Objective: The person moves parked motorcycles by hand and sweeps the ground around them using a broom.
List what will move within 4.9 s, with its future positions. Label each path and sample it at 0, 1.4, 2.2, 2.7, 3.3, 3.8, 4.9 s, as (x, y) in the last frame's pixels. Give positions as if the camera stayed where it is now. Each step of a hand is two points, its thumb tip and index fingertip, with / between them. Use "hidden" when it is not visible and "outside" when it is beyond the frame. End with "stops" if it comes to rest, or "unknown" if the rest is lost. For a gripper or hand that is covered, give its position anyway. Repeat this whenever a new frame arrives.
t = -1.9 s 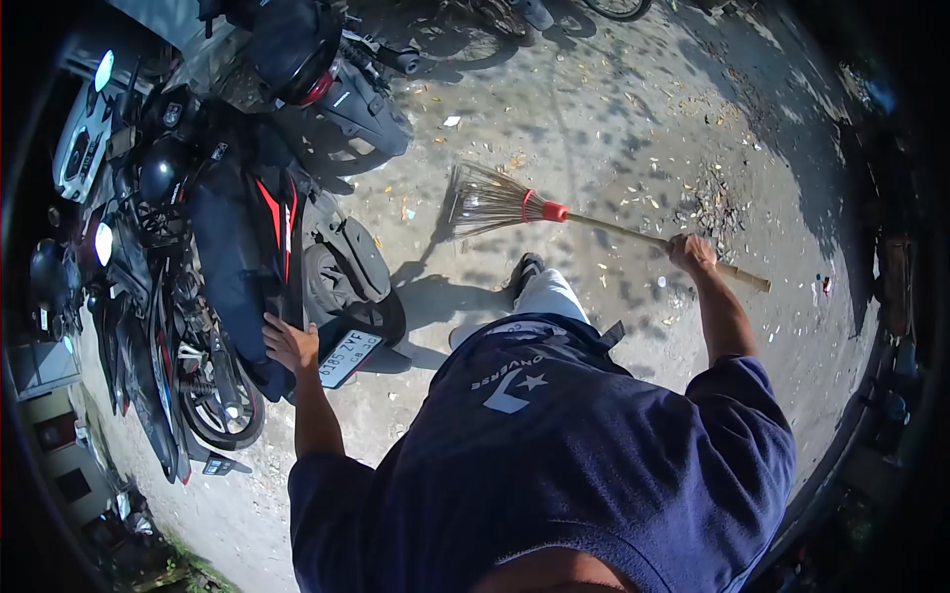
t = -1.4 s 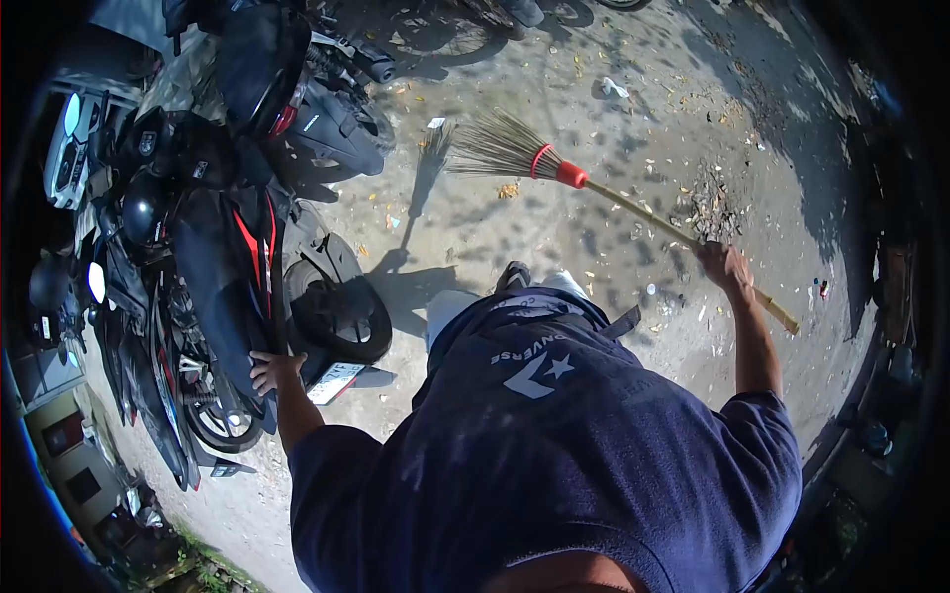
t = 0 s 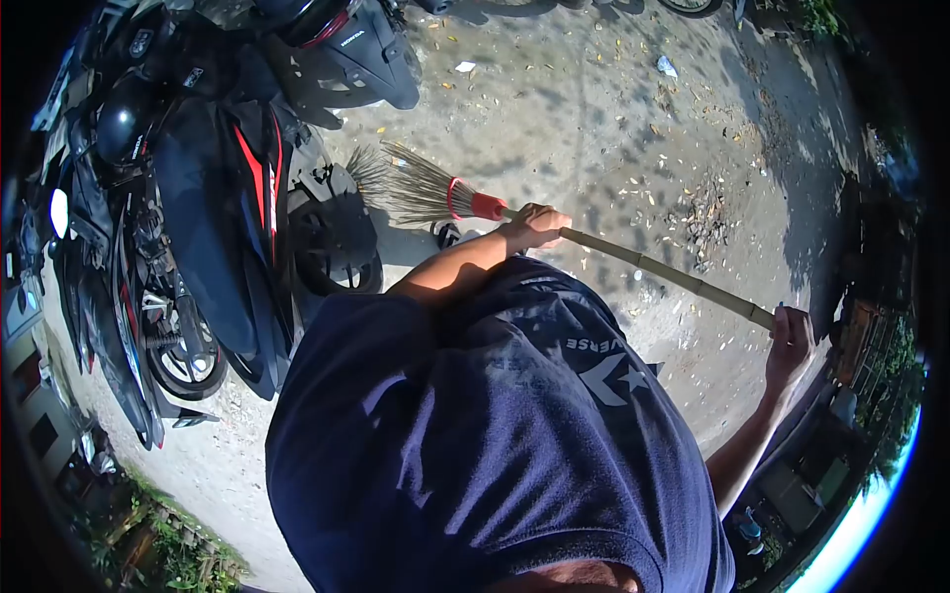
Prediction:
stick broom with bamboo handle and red collar: (552, 228) (583, 120) (744, 71) (716, 28) (600, 5) (595, 7) (515, 5)
left hand: (558, 235)/(559, 233) (571, 141)/(569, 142) (704, 98)/(703, 98) (689, 57)/(687, 53) outside outside outside
right hand: (784, 311)/(779, 314) (790, 193)/(780, 196) (865, 117)/(856, 122) (865, 124)/(859, 117) (678, 52)/(690, 61) (666, 50)/(669, 56) (566, 35)/(569, 43)

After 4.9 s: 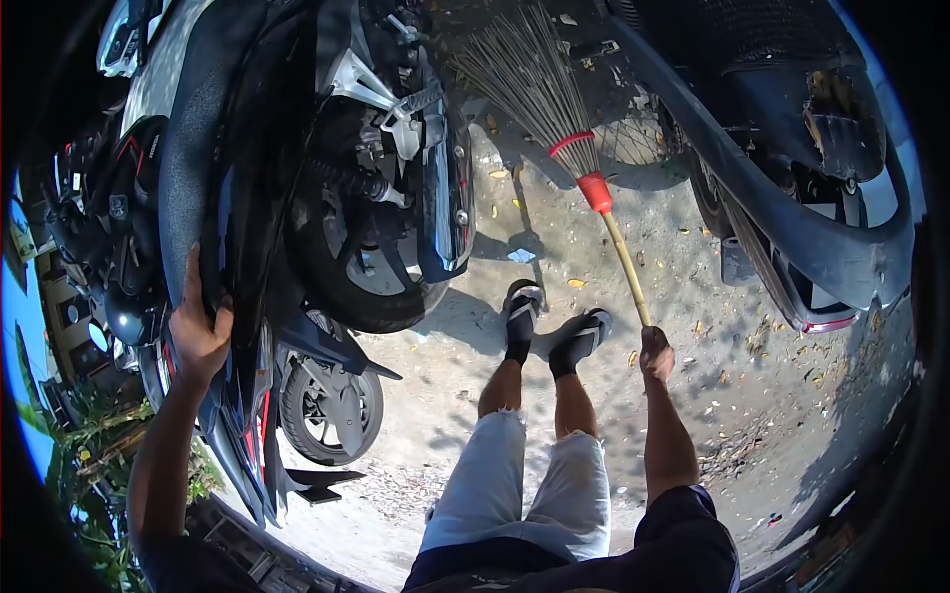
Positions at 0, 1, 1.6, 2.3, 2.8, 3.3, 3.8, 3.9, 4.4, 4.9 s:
stick broom with bamboo handle and red collar: (607, 218) (544, 146) (513, 127) (524, 135) (569, 177) (598, 230) (586, 235) (586, 227) (579, 215) (560, 175)
left hand: (220, 299)/(190, 243) (202, 257)/(156, 255) (261, 279)/(195, 292) (213, 264)/(163, 266) (199, 255)/(157, 269) (230, 267)/(181, 284) (194, 277)/(158, 279) (197, 278)/(161, 281) (220, 263)/(175, 286) (206, 262)/(160, 288)
right hand: (646, 327)/(648, 330) (585, 202)/(588, 208) (513, 131)/(522, 131) (593, 199)/(600, 199) (617, 251)/(622, 249) (622, 281)/(627, 278) (613, 269)/(616, 269) (620, 277)/(623, 275) (616, 263)/(621, 260) (589, 237)/(593, 241)

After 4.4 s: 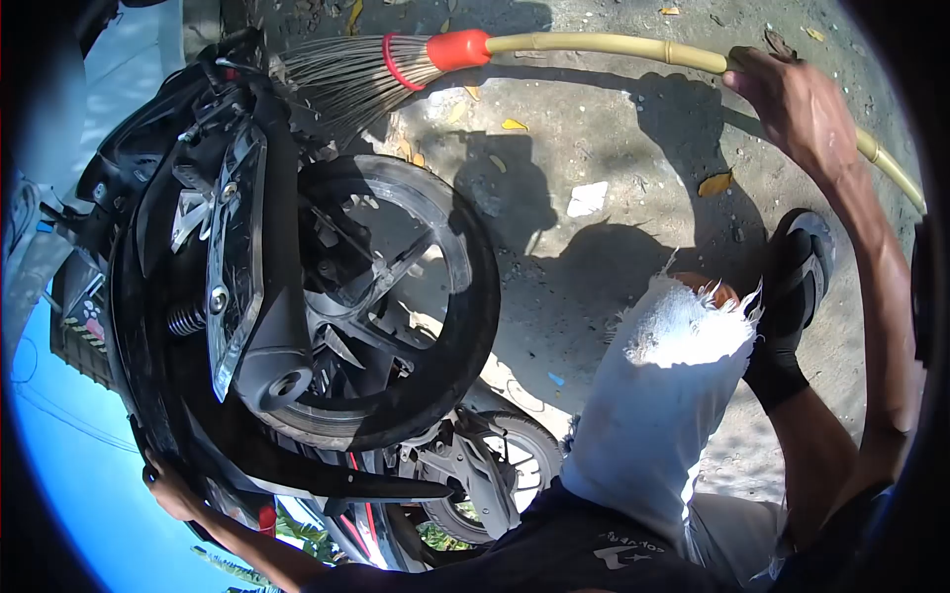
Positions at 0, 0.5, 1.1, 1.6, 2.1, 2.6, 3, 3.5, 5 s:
stick broom with bamboo handle and red collar: (542, 42) (419, 28) (296, 105) (289, 99) (297, 91) (217, 70) (176, 173) (104, 361) hidden
left hand: (145, 446)/(147, 463) (147, 445)/(148, 465) (151, 448)/(149, 465) (152, 453)/(132, 468) (155, 431)/(145, 447) (163, 434)/(158, 456) (142, 447)/(148, 471) (162, 477)/(151, 459) (155, 479)/(153, 467)
right hand: (731, 74)/(737, 61) (598, 60)/(631, 63) (379, 130)/(392, 124) (472, 163)/(480, 128) (525, 172)/(539, 121) (273, 63)/(286, 63) (260, 376)/(277, 272) outside unknown

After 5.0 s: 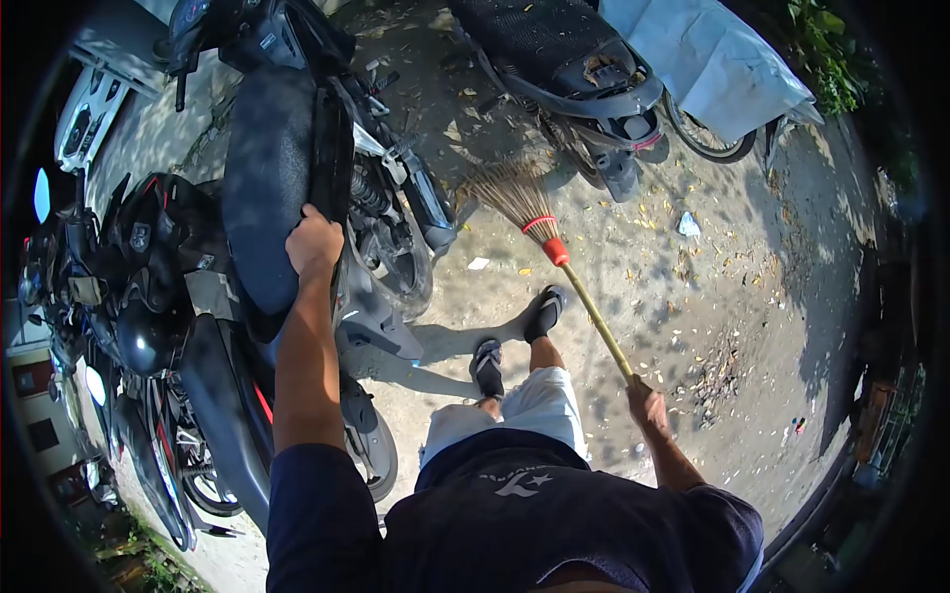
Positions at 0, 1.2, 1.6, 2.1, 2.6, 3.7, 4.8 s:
stick broom with bamboo handle and red collar: (570, 274) (550, 156) (485, 133) (588, 302) (581, 334) (609, 357) (617, 408)
left hand: (330, 223)/(310, 217) (332, 226)/(306, 212) (331, 224)/(309, 215) (328, 223)/(312, 218) (331, 223)/(310, 220) (333, 233)/(309, 227) (360, 329)/(333, 311)
right hand: (629, 386)/(633, 374) (650, 230)/(648, 212) (570, 201)/(570, 195) (671, 406)/(673, 397) (651, 413)/(654, 404) (666, 454)/(665, 451) (678, 467)/(680, 466)

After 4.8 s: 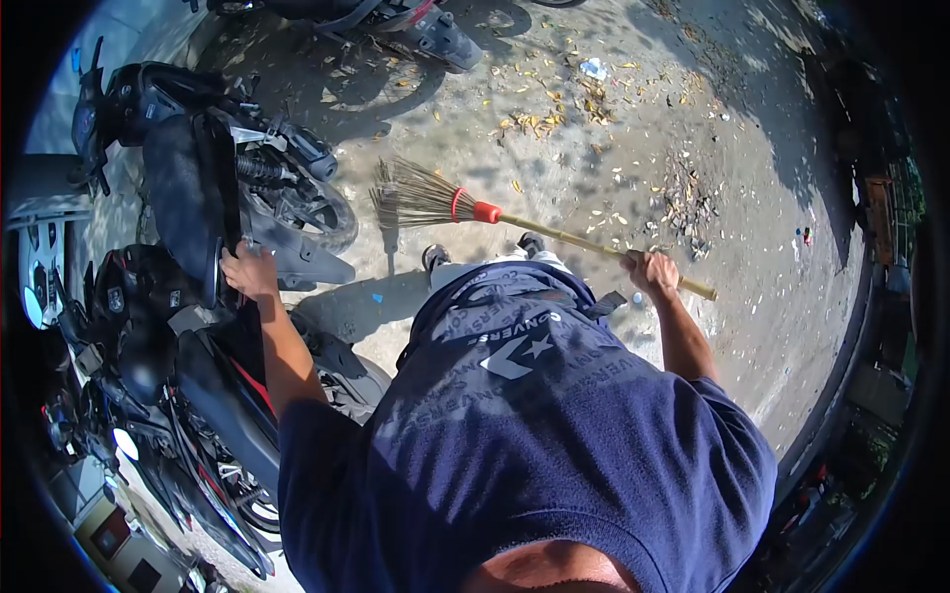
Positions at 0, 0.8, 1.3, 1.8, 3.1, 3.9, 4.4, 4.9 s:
stick broom with bamboo handle and red collar: (522, 224) (646, 188) (720, 160) (548, 168) (633, 146) (452, 66) (267, 54) (193, 68)
left hand: (258, 247)/(232, 240) (439, 275)/(439, 278) (468, 251)/(466, 248) (460, 257)/(456, 256) (488, 203)/(482, 204) (481, 95)/(477, 90) (289, 60)/(294, 60) (224, 37)/(231, 44)
right hand: (628, 261)/(634, 262) (741, 231)/(749, 233) (781, 226)/(790, 237) (628, 189)/(639, 189) (717, 197)/(729, 203) (494, 19)/outside outside outside

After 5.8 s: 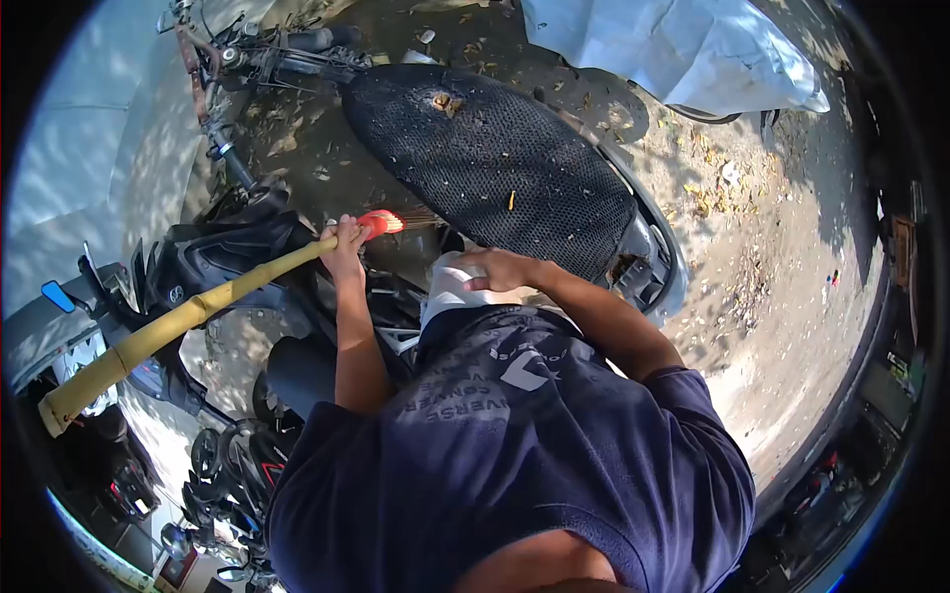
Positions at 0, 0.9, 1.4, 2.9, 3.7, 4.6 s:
stick broom with bamboo handle and red collar: (301, 256) (266, 243) (260, 257) (264, 251) (303, 234) (314, 254)
left hand: (342, 219)/(342, 231) (316, 206)/(316, 219) (310, 230)/(310, 244) (313, 229)/(319, 239) (353, 218)/(357, 230) (354, 224)/(354, 234)
right hand: (469, 289)/(456, 265) (486, 193)/(481, 159) (477, 216)/(472, 186) (565, 163)/(587, 138) unknown

